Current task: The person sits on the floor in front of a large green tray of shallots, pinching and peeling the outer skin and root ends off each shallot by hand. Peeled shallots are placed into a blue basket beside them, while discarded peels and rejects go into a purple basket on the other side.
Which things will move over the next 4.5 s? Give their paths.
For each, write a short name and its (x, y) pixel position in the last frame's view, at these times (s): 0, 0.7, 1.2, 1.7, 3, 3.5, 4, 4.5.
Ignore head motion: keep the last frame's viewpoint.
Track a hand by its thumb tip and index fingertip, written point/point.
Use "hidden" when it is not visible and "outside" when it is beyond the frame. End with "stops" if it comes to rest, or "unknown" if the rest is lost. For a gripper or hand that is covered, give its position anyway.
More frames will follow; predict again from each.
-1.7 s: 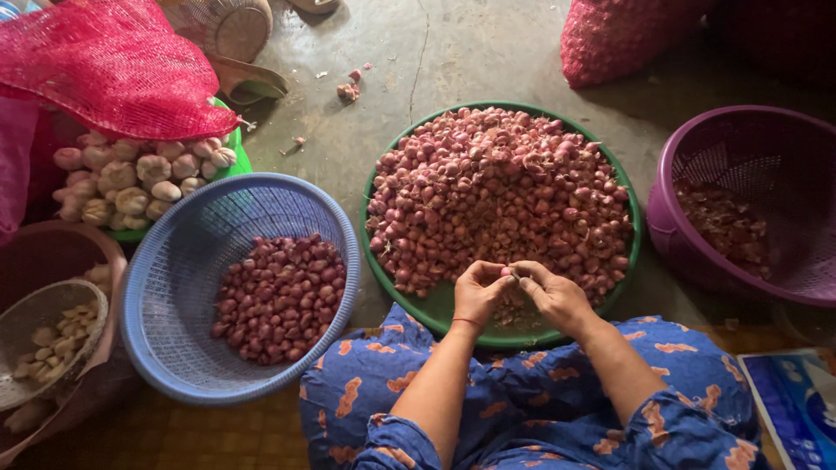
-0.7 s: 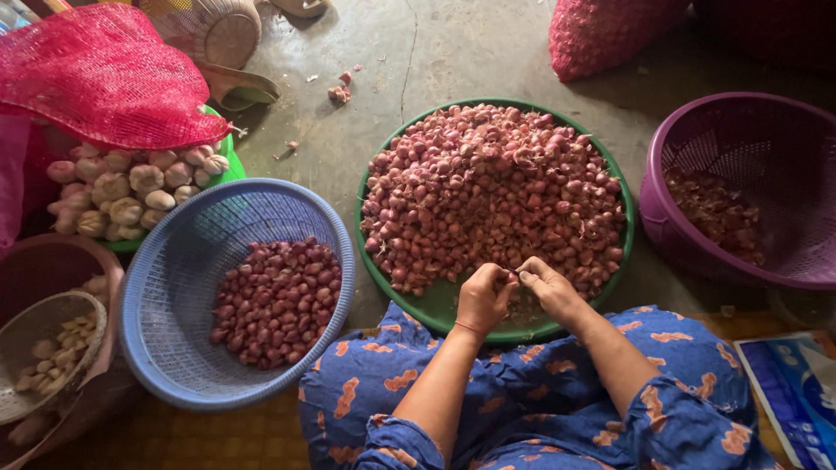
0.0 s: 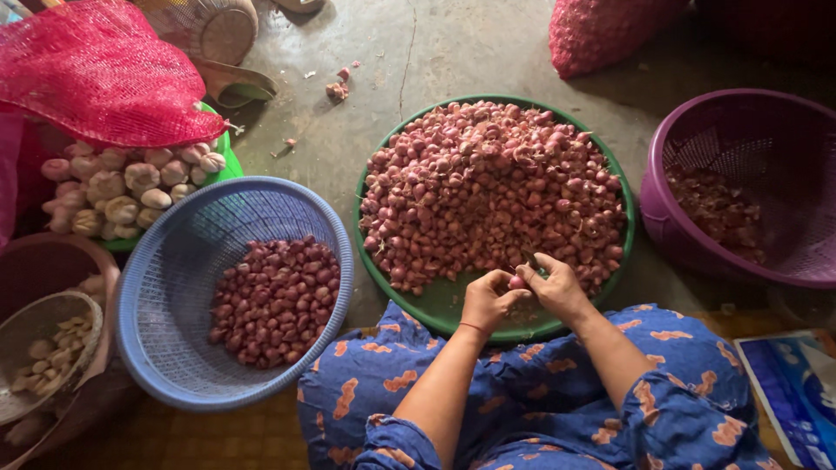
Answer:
small knife with teal handle: (534, 264) (545, 262) (548, 261) (529, 263) (514, 267) (526, 268) (500, 278) hidden
left hand: (529, 290)/(519, 282) (523, 278)/(514, 276) (516, 270)/(525, 266) (509, 260)/(508, 269) (441, 202)/(437, 194) (487, 270)/(488, 267) (488, 272)/(485, 266) (500, 280)/(495, 276)
right hand: (521, 269)/(521, 276) (525, 268)/(524, 254) (530, 260)/(528, 259) (513, 269)/(507, 256) (494, 272)/(494, 254) (505, 270)/(504, 262) (506, 285)/(498, 266) (509, 279)/(502, 274)

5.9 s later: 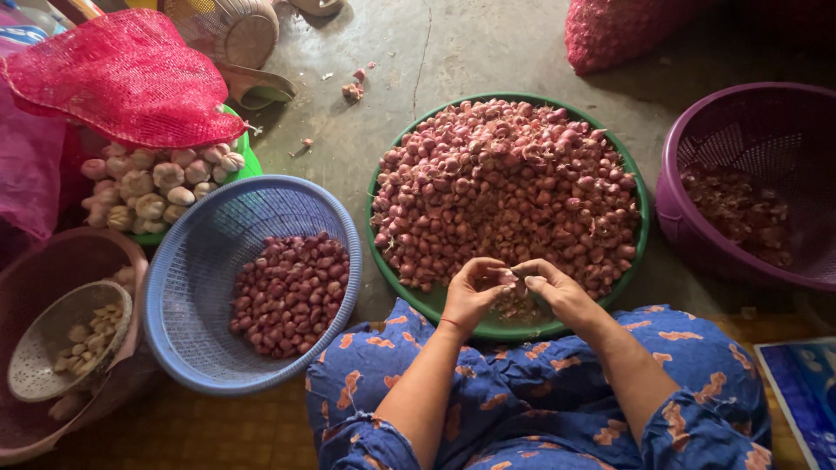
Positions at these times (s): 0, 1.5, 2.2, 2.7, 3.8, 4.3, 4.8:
left hand: (509, 287)/(502, 266) (488, 257)/(488, 248) (497, 275)/(486, 273) (514, 274)/(512, 265) (525, 279)/(515, 278) (499, 259)/(503, 256) (504, 262)/(502, 262)
right hand: (528, 280)/(513, 272) (531, 273)/(521, 260) (503, 290)/(504, 270) (519, 271)/(515, 272) (525, 274)/(515, 273) stops

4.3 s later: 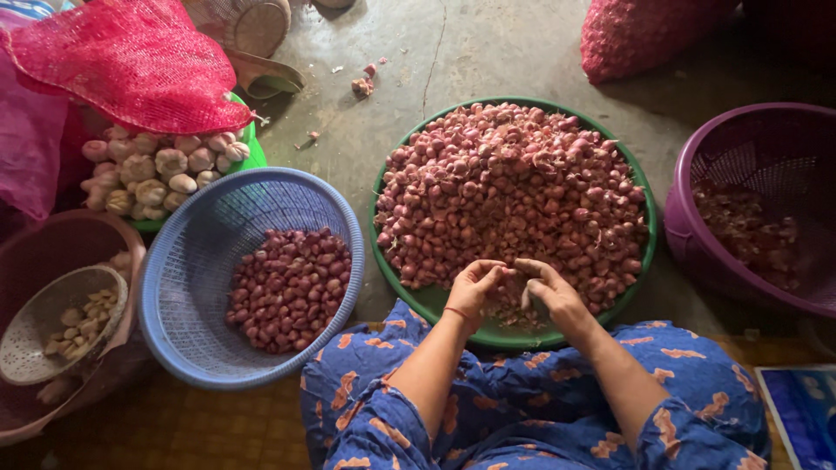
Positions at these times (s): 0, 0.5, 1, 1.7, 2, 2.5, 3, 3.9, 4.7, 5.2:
small knife with teal handle: hidden hidden hidden hidden hidden (521, 285) (511, 282) (494, 277) (525, 265) (536, 265)
left hand: (501, 265)/(505, 262) (506, 268)/(504, 268) (507, 269)/(506, 261) (509, 271)/(511, 260) (508, 268)/(516, 258) (500, 268)/(499, 267) (444, 238)/(410, 217) (477, 243)/(488, 239) (499, 263)/(503, 262) (504, 269)/(505, 262)
right hand: (529, 284)/(515, 268) (524, 286)/(511, 271) (531, 274)/(522, 261) (530, 284)/(518, 268) (540, 275)/(528, 264) (500, 285)/(495, 262) (461, 281)/(454, 266) (473, 282)/(475, 262) (506, 268)/(507, 264) (515, 265)/(514, 259)

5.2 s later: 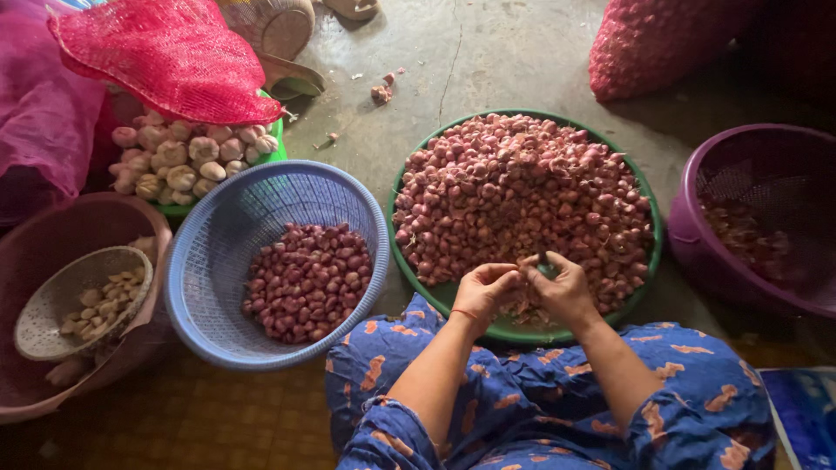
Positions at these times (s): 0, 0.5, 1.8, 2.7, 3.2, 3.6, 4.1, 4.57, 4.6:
small knife with teal handle: (546, 268) (520, 274) (541, 263) (545, 262) (541, 268) (555, 262) (542, 268) stops
dark red shallot: (519, 272) (510, 270) (510, 350) stops
pink shallot: hidden hidden (514, 260) (511, 281) (515, 271) (526, 278) (517, 270) stops

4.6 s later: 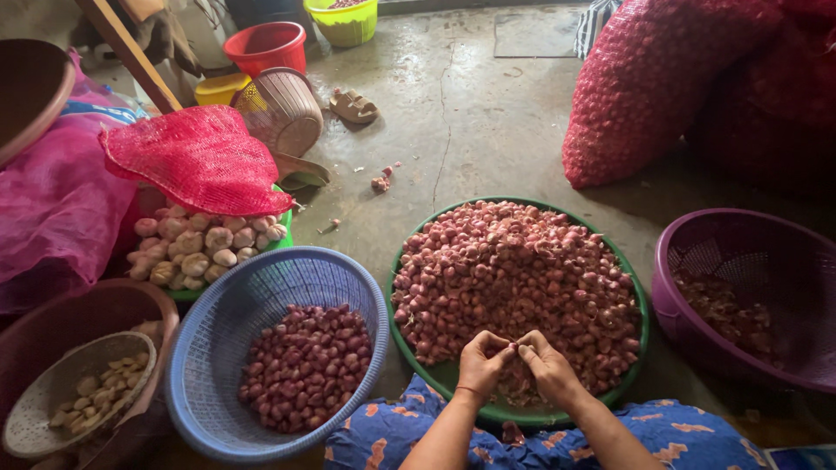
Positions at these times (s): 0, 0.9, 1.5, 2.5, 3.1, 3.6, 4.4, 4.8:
small knife with teal handle: (538, 348) (536, 353) (559, 354) (505, 364) (531, 356) (542, 350) hidden hidden
left hand: (518, 343)/(513, 342) (521, 341)/(520, 344) (456, 328)/(457, 325) (489, 342)/(480, 341) (518, 362)/(517, 345) (524, 359)/(519, 342) (518, 343)/(512, 336) (524, 346)/(517, 341)
right hand: (518, 343)/(512, 346) (514, 353)/(516, 326) (533, 346)/(534, 326) (482, 363)/(487, 345) (505, 355)/(509, 348) (517, 337)/(514, 340) (512, 347)/(505, 340) (515, 347)/(512, 343)

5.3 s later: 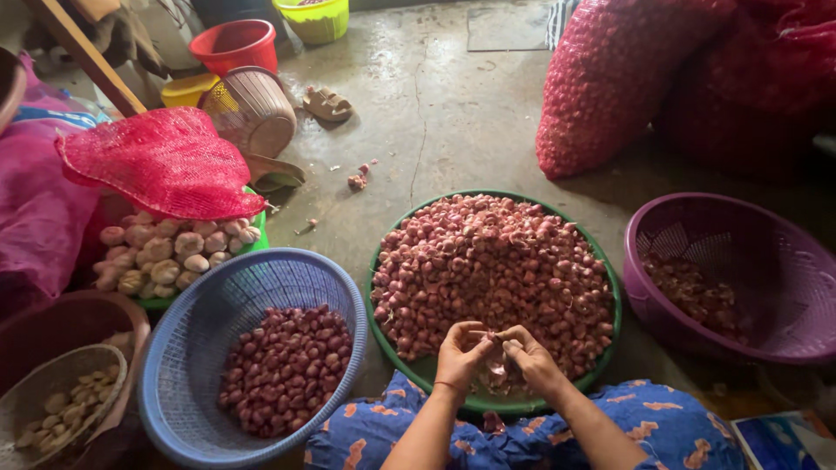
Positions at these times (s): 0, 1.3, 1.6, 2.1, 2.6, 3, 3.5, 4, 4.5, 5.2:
small knife with teal handle: hidden hidden hidden hidden (526, 338) hidden hidden hidden hidden (498, 396)
round pink-purple shallot: (492, 338) (485, 338) (488, 339) (491, 337) (502, 342) (496, 336) (494, 336) (493, 337) (469, 329) hidden
left hand: (495, 334)/(488, 319) (493, 331)/(488, 330) (492, 331)/(489, 329) (493, 331)/(494, 327) (505, 339)/(504, 330) (498, 333)/(494, 325) (501, 338)/(491, 325) (500, 330)/(496, 323) (481, 333)/(479, 313) (352, 322)/(339, 294)
right hand: (497, 332)/(487, 328) (500, 344)/(486, 332) (504, 343)/(488, 333) (506, 340)/(494, 326) (508, 334)/(504, 330) (504, 338)/(491, 330) (517, 336)/(503, 327) (516, 348)/(505, 330) (493, 419)/(496, 398) (493, 402)/(489, 384)

